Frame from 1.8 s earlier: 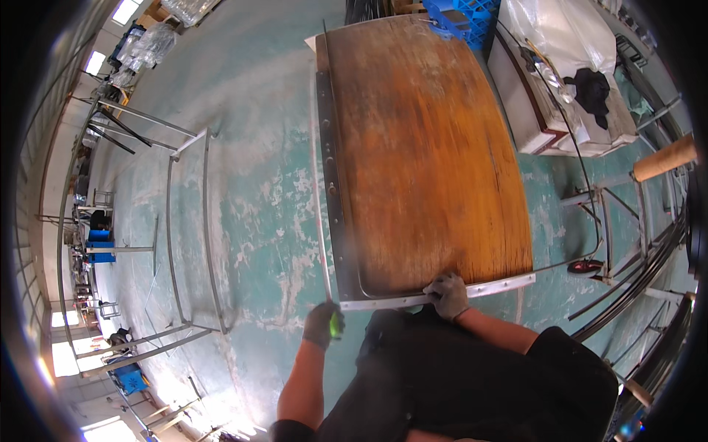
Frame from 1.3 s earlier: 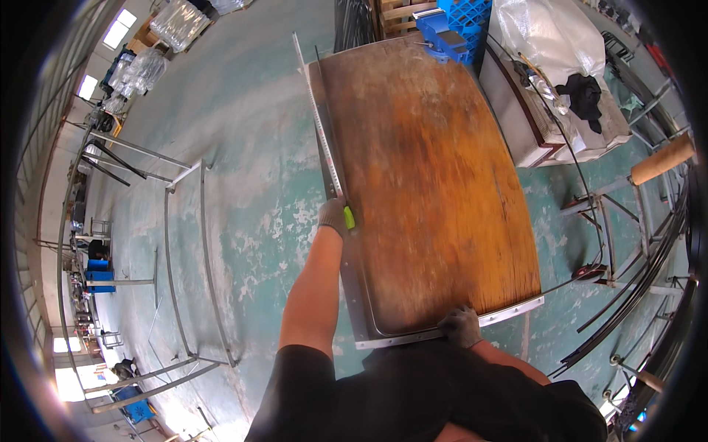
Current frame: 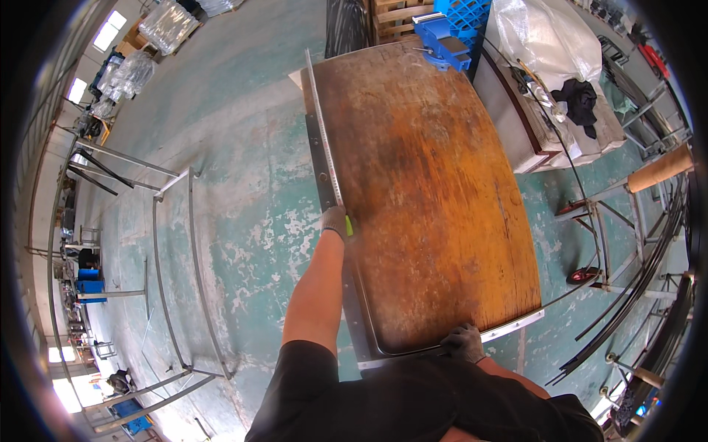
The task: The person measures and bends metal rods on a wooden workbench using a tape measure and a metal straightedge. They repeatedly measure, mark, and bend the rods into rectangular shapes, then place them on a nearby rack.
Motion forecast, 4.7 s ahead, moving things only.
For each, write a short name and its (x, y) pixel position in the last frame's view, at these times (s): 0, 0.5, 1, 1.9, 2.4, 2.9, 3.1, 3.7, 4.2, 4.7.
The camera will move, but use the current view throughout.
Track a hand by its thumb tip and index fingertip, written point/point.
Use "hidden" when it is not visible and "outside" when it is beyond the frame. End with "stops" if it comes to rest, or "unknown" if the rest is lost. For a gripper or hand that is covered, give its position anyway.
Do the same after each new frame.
green tape measure: (347, 225) (348, 227) (348, 227) (348, 227) (349, 227) (346, 228) (353, 253) (395, 388) (395, 394) (394, 395)
left hand: (339, 204)/(346, 211) (339, 205)/(345, 212) (341, 206)/(347, 212) (338, 205)/(343, 214) (341, 205)/(346, 213) (339, 209)/(341, 213) (348, 236)/(350, 237) (388, 374)/(397, 380) stops

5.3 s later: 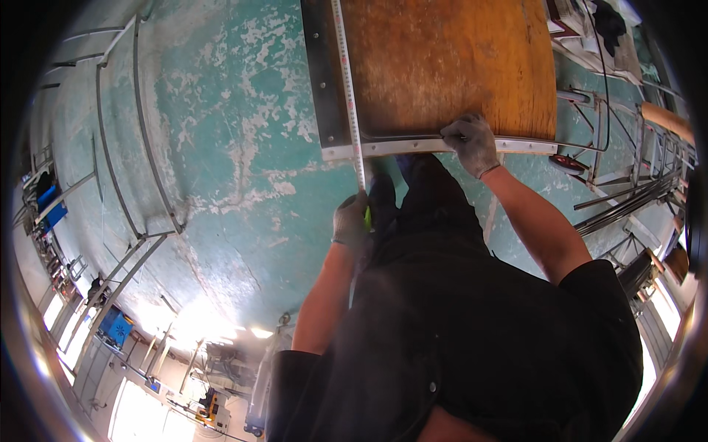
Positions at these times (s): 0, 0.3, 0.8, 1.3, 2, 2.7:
green tape measure: (367, 217) (367, 217) (366, 215) (368, 197) (372, 141) (375, 83)
U-shaped bent metal rod: (499, 136) (499, 136) (500, 136) (502, 138) (502, 138) (517, 140)
left hand: (362, 190)/(373, 203) (363, 189)/(373, 203) (360, 189)/(371, 201) (359, 169)/(370, 181) (400, 54)/(378, 67) (371, 99)/(331, 91)
right hand: (449, 137)/(448, 133) (449, 137)/(448, 134) (448, 138)/(447, 134) (446, 137)/(449, 137) (443, 140)/(442, 140) (562, 136)/(574, 147)

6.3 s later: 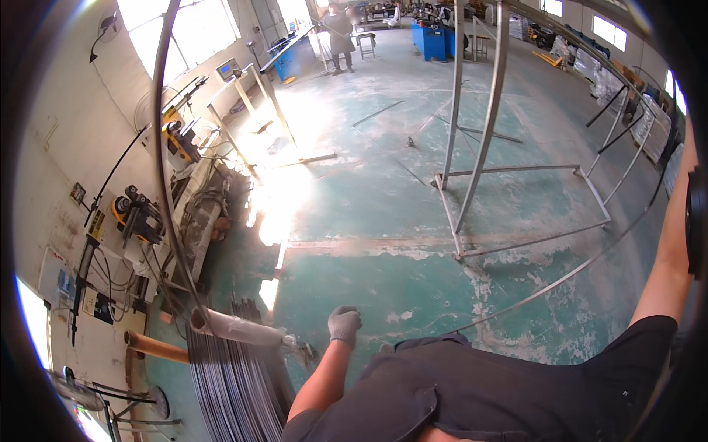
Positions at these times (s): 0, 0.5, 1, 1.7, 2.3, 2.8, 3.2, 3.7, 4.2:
U-shaped bent metal rod: hidden hidden outside outside (356, 8) (335, 45) (326, 50) (319, 66) (299, 63)
left hand: (357, 313)/(357, 308) (324, 264)/(324, 261) (306, 221)/(309, 221) (278, 178)/(275, 179) (295, 155)/(294, 156) (280, 133)/(280, 133) (287, 135)/(287, 136) (282, 129)/(282, 130) (263, 148)/(260, 149)

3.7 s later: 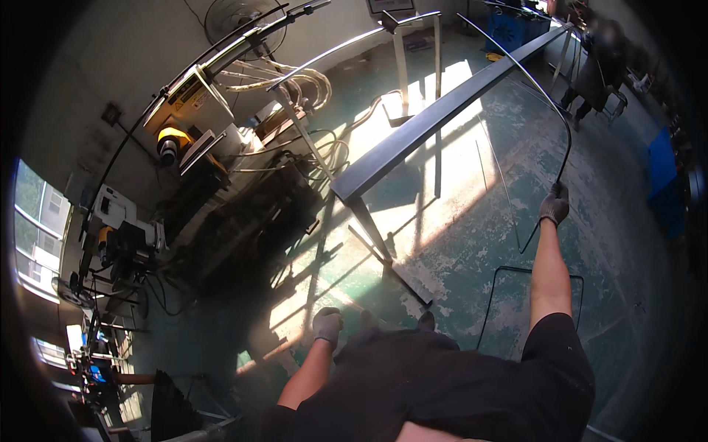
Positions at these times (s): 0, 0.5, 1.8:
U-shaped bent metal rod: (555, 197) (520, 185) (397, 184)
left hand: (339, 317)/(340, 311) (295, 305)/(293, 298) (295, 240)/(298, 238)
right hand: (558, 182)/(558, 182) (519, 171)/(536, 169) (383, 163)/(382, 156)

